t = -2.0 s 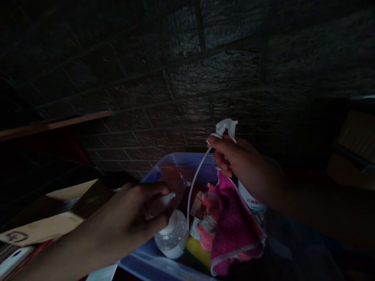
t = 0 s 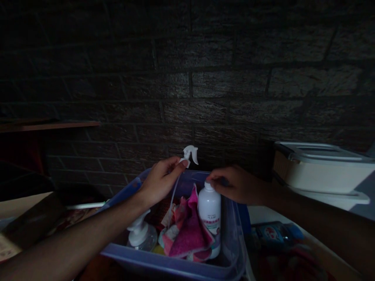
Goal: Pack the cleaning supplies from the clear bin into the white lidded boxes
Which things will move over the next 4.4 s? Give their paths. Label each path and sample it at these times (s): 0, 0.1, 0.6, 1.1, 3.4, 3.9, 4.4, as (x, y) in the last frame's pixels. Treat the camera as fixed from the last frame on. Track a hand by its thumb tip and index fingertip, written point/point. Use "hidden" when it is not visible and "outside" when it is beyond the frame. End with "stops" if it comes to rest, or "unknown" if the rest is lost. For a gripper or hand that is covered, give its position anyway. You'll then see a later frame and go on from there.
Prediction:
pink and magenta cleaning cloths: (186, 230) (186, 230) (186, 230) (186, 230) hidden (176, 224) (193, 179)
white spray trigger with tube: (189, 155) (189, 154) (203, 164) (204, 170) hidden hidden hidden
left hand: (187, 162)/(185, 173) (187, 162)/(185, 172) (198, 176)/(194, 180) (205, 184)/(200, 187) unknown
right hand: (213, 185)/(205, 185) (210, 190)/(204, 189) (208, 188)/(204, 184) (207, 198)/(202, 180) unknown

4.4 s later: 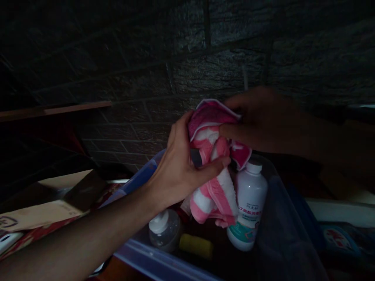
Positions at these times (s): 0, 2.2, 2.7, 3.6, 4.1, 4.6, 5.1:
pink and magenta cleaning cloths: (214, 160) (195, 196) stops
yellow and green sponge: (196, 246) hidden hidden (177, 182) (191, 161) (179, 157) (268, 222)

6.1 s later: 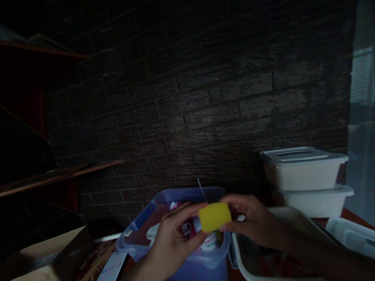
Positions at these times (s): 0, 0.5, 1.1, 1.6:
yellow and green sponge: (215, 217) (246, 202) (272, 216) (270, 221)
left hand: (209, 230)/(209, 205) (240, 208)/(241, 201) (268, 217)/(268, 204) (271, 229)/(266, 205)
right hand: (222, 231)/(216, 212) (253, 202)/(254, 208) (277, 218)/(265, 205) (279, 234)/(272, 220)

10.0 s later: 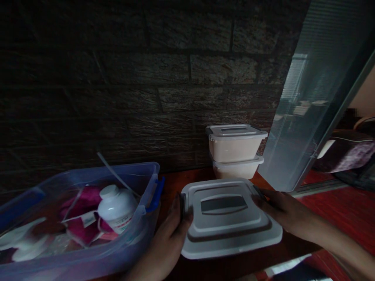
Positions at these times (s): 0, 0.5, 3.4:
white box lid with grey handle: (226, 211) (225, 210) (263, 189)
white storage box: (230, 238) (229, 246) (263, 216)
left hand: (193, 213)/(184, 196) (194, 212)/(185, 194) (214, 195)/(215, 189)
right hand: (256, 199)/(254, 204) (255, 196)/(259, 206) (272, 148)/(268, 142)

